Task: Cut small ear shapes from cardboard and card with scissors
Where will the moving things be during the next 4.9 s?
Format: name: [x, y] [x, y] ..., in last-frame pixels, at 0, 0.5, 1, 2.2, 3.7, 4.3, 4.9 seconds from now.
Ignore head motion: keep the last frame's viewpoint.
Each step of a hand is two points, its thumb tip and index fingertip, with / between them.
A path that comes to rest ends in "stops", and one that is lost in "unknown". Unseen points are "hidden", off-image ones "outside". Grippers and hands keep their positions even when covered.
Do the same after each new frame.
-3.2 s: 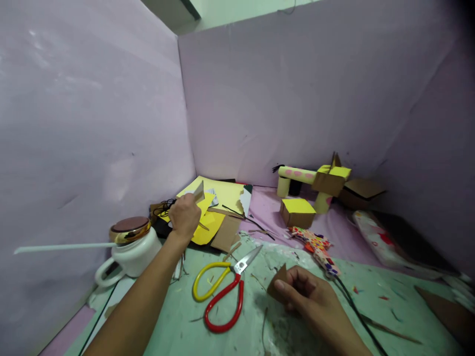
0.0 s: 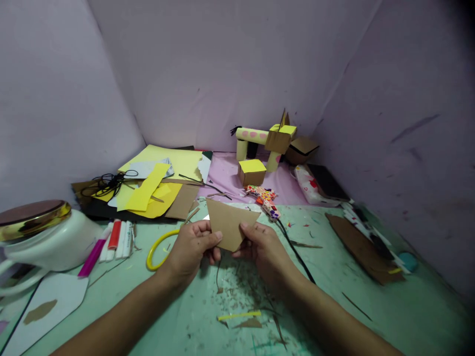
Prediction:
larger angular brown cardboard piece: [231, 221] [231, 221] [231, 222] [205, 211] [243, 216] stops
small cardboard ear template: [231, 240] [231, 242] [230, 245] [241, 225] [235, 240] [226, 231] [230, 231]
left hand: [228, 233]/[223, 235] [231, 236]/[224, 236] [232, 236]/[226, 238] [203, 214]/[198, 208] [236, 240]/[228, 237] [223, 230]/[216, 227] [225, 231]/[219, 231]
right hand: [237, 222]/[232, 228] [238, 220]/[232, 230] [229, 233]/[227, 229] [240, 221]/[244, 231] [238, 229]/[238, 238] [221, 242]/[227, 243] [225, 241]/[227, 234]

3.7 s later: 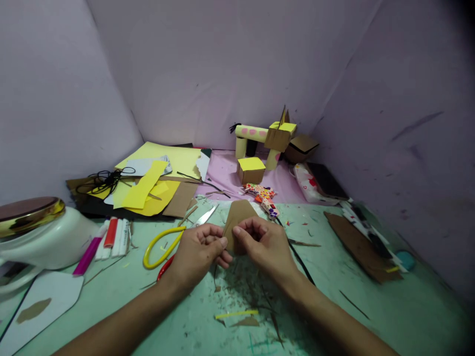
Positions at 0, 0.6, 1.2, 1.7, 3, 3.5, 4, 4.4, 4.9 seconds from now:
larger angular brown cardboard piece: [241, 215] [236, 212] [239, 214] [234, 213] [239, 218] [238, 220] [242, 233] [243, 238] [245, 235]
small cardboard ear template: [232, 238] [223, 229] [228, 230] [228, 227] [227, 229] [225, 232] [232, 248] [234, 253] [236, 253]
left hand: [234, 239]/[225, 235] [220, 228]/[214, 226] [222, 230]/[217, 229] [221, 225]/[213, 228] [221, 224]/[220, 234] [225, 230]/[216, 237] [230, 250]/[223, 248] [231, 249]/[224, 249] [229, 239]/[224, 243]
right hand: [236, 228]/[236, 236] [219, 240]/[225, 241] [223, 239]/[225, 233] [244, 215]/[236, 218] [230, 233]/[230, 231] [227, 235]/[225, 232] [239, 251]/[233, 236] [232, 252]/[231, 240] [234, 245]/[234, 232]

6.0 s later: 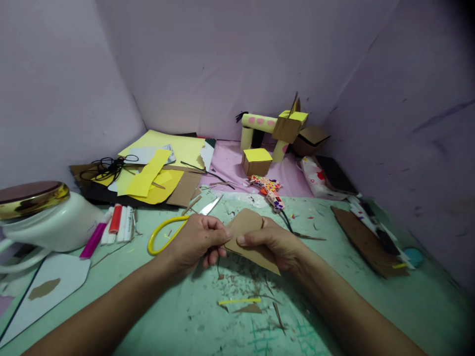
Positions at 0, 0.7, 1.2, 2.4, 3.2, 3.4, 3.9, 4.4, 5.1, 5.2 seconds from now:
red and yellow handled scissors: [186, 220] [186, 220] [186, 220] [186, 220] [186, 220] [186, 220] [186, 220] [195, 224] [205, 223] [206, 224]
larger angular brown cardboard piece: [249, 231] [249, 231] [248, 231] [248, 231] [248, 230] [247, 230] [246, 228] [261, 212] [283, 202] [282, 203]
small cardboard ear template: [242, 248] [242, 249] [242, 250] [242, 250] [242, 250] [241, 251] [240, 249] [256, 224] [271, 214] [270, 216]
left hand: [236, 232]/[226, 240] [234, 232]/[226, 239] [232, 234]/[225, 240] [234, 233]/[226, 239] [236, 236]/[225, 242] [235, 241]/[225, 246] [236, 239]/[226, 246] [177, 245]/[193, 223] [205, 238]/[218, 204] [206, 243]/[221, 207]
right hand: [240, 242]/[234, 228] [239, 244]/[235, 227] [239, 245]/[235, 228] [239, 244]/[235, 227] [238, 244]/[235, 227] [237, 245]/[234, 229] [234, 240]/[233, 231] [250, 213]/[255, 206] [272, 199]/[271, 193] [272, 201]/[270, 194]

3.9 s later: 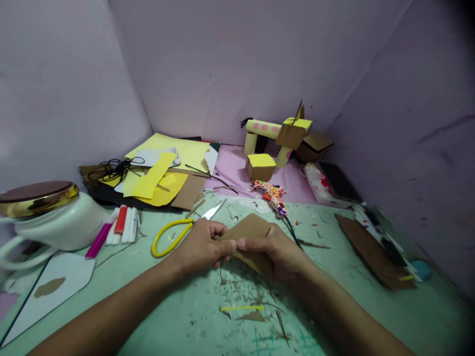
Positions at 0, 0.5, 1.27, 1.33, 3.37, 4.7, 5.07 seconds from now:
red and yellow handled scissors: [191, 223] [199, 228] [211, 227] [211, 228] hidden [216, 237] [213, 234]
larger angular brown cardboard piece: [250, 233] [265, 217] [288, 208] [288, 210] [270, 226] [264, 224] [263, 225]
small cardboard ear template: [244, 254] [260, 230] [276, 220] [275, 222] [260, 233] [253, 236] [249, 239]
left hand: [241, 244]/[230, 251] [181, 247]/[197, 226] [210, 241]/[223, 208] [210, 247]/[226, 211] unknown
right hand: [239, 245]/[237, 235] [255, 218]/[260, 212] [277, 205]/[276, 199] [278, 207]/[276, 200] [249, 234]/[249, 238] [250, 230]/[252, 222] [250, 233]/[252, 223]

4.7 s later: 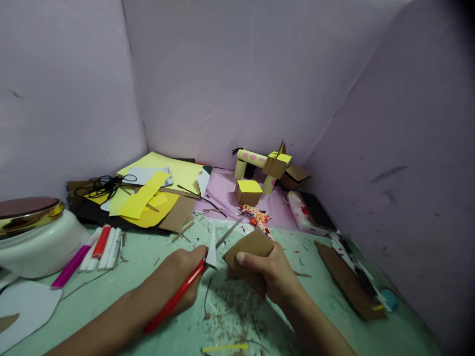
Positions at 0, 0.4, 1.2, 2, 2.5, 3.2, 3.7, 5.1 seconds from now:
red and yellow handled scissors: [204, 264] [202, 260] [196, 250] [192, 248] [170, 240] [174, 244] stops
larger angular brown cardboard piece: [251, 251] [249, 253] [235, 276] [226, 276] [221, 239] stops
small cardboard ear template: [240, 263] [236, 267] [220, 291] [214, 289] [213, 259] [217, 260] stops
right hand: [237, 257]/[239, 249] [238, 260]/[240, 249] [223, 299]/[223, 279] [237, 277]/[226, 243] [225, 262]/[214, 257] [226, 256]/[216, 253] [229, 252]/[223, 265] [228, 254]/[225, 268]

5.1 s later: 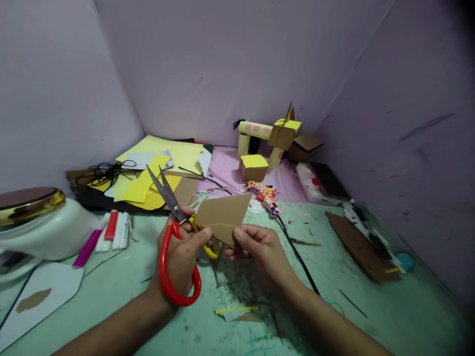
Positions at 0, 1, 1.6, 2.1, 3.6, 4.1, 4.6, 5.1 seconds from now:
left hand: [214, 227]/[191, 209] [207, 220]/[191, 211] [211, 219]/[193, 209] [218, 226]/[203, 206] unknown
right hand: [232, 230]/[230, 242] [232, 231]/[226, 239] [230, 233]/[229, 241] [229, 236]/[228, 247] [229, 237]/[227, 243] [230, 237]/[231, 246] [233, 235]/[233, 247] [225, 244]/[223, 245]

